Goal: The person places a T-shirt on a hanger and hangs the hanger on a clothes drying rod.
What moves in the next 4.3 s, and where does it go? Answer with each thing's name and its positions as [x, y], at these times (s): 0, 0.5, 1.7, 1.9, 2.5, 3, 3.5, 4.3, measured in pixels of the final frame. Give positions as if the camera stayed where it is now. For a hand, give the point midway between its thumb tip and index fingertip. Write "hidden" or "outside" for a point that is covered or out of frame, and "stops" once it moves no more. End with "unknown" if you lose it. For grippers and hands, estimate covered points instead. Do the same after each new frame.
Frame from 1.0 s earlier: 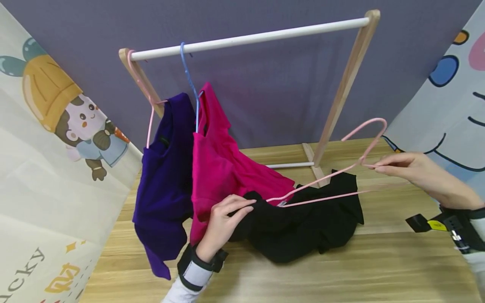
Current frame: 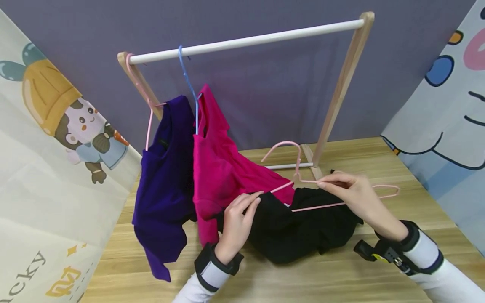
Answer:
pink clothes hanger: [296, 178] [285, 184] [248, 177] [246, 176] [242, 178] [239, 180] [244, 185] [256, 193]
left hand: [263, 197] [270, 192] [250, 185] [247, 184] [246, 186] [243, 187] [245, 193] [256, 200]

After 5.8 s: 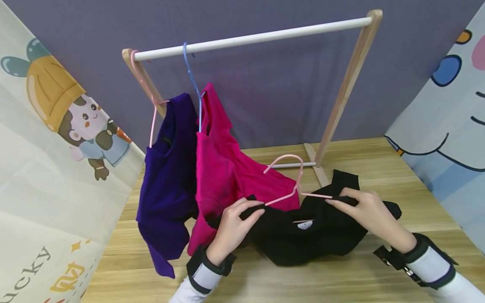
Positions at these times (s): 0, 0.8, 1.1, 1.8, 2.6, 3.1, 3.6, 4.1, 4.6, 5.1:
pink clothes hanger: [297, 189] [294, 183] [304, 168] [349, 109] [348, 35] [311, 51] [301, 67] [300, 76] [295, 77] [297, 79]
black T-shirt: [309, 233] [320, 235] [328, 231] [350, 201] [330, 141] [300, 146] [291, 151] [290, 155] stops
left hand: [265, 210] [257, 207] [249, 199] [228, 189] [232, 194] [233, 196] [237, 198] [240, 201] [242, 203] [250, 206]
right hand: [339, 206] [379, 225] [395, 214] [445, 175] [376, 123] [322, 132] [308, 142] [301, 150] [292, 164] [298, 181]

